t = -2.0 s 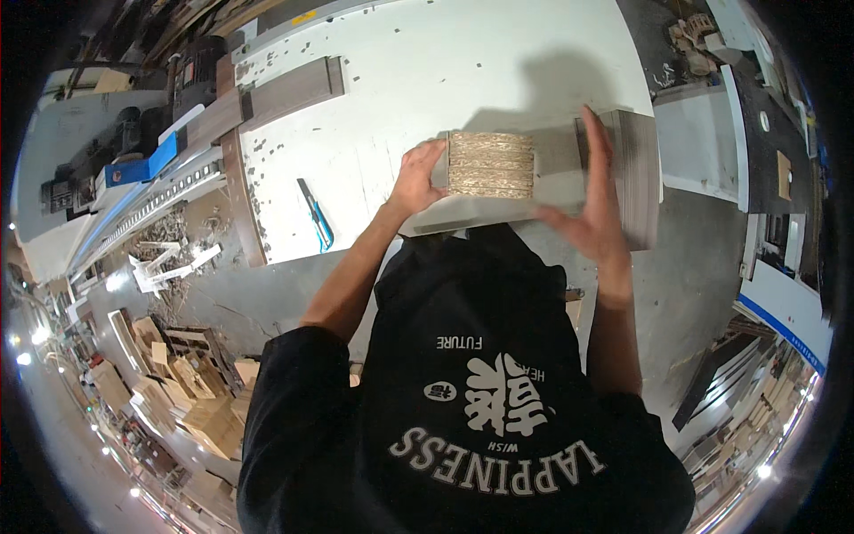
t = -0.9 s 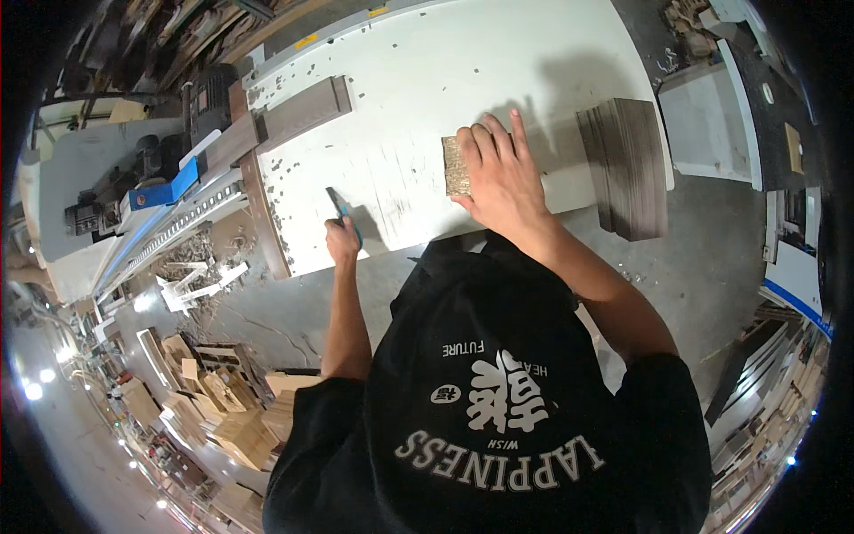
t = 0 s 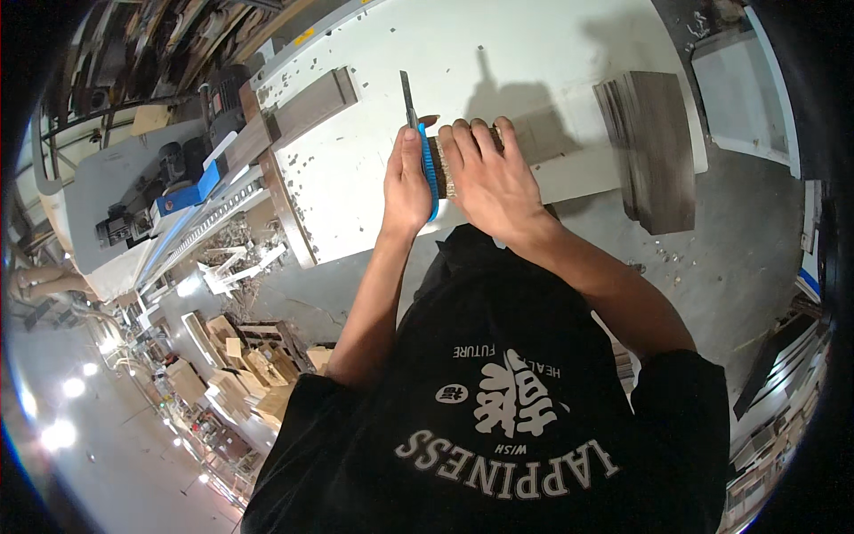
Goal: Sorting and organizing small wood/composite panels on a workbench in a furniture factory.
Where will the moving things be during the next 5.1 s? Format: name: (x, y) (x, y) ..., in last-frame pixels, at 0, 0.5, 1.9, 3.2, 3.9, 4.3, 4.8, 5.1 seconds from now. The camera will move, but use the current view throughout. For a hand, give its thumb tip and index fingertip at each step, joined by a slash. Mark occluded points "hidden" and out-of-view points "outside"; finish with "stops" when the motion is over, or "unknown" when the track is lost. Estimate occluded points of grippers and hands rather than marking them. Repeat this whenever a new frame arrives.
blue utility knife: (422, 147) (425, 121) (412, 169) (430, 225) (420, 184) (417, 178) (406, 155) (396, 172)
left hand: (407, 128)/(436, 123) (423, 130)/(434, 142) (415, 166)/(416, 151) (441, 238)/(424, 201) (430, 194)/(417, 159) (426, 184)/(413, 153) (416, 154)/(407, 141) (461, 182)/(427, 125)
right hand: (461, 164)/(453, 128) (457, 165)/(456, 134) (471, 174)/(458, 126) (467, 185)/(446, 115) (462, 183)/(439, 114) (462, 183)/(438, 113) (461, 182)/(442, 118) (468, 185)/(452, 122)

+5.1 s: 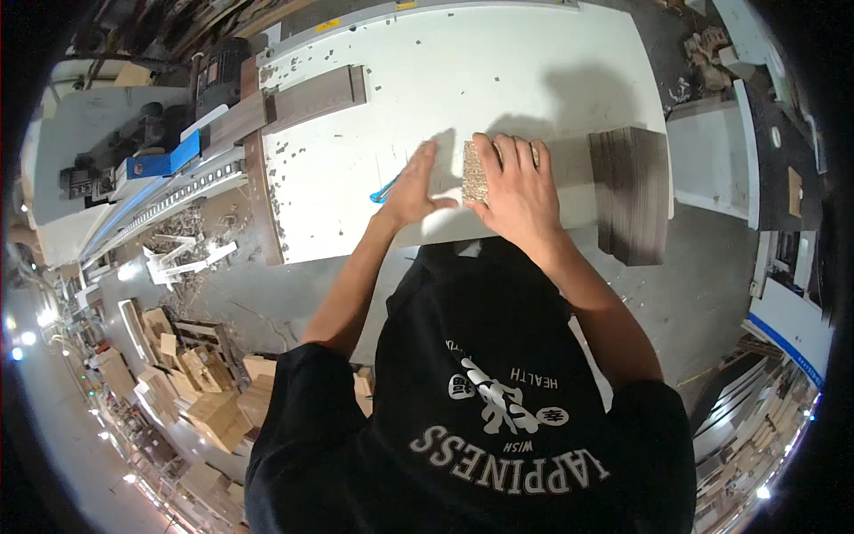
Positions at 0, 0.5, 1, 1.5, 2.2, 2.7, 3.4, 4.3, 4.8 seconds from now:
stack of grey wood-grain panels: (496, 172) (496, 166) (527, 168) (476, 171) (309, 421) (369, 475) (406, 448) (430, 443) (430, 445)
left hand: (454, 199)/(432, 139) (486, 193)/(478, 144) (490, 196)/(485, 143) (465, 222)/(436, 174) (331, 431)/(319, 418) (378, 484)/(383, 468) (409, 455)/(419, 442) (421, 440)/(442, 445) (417, 437)/(441, 449)
right hand: (476, 200)/(480, 137) (473, 190)/(493, 131) (543, 217)/(549, 173) (523, 207)/(513, 168) (309, 418)/(295, 404) (359, 479)/(358, 468) (398, 454)/(398, 441) (417, 443)/(419, 429) (415, 450)/(420, 433)

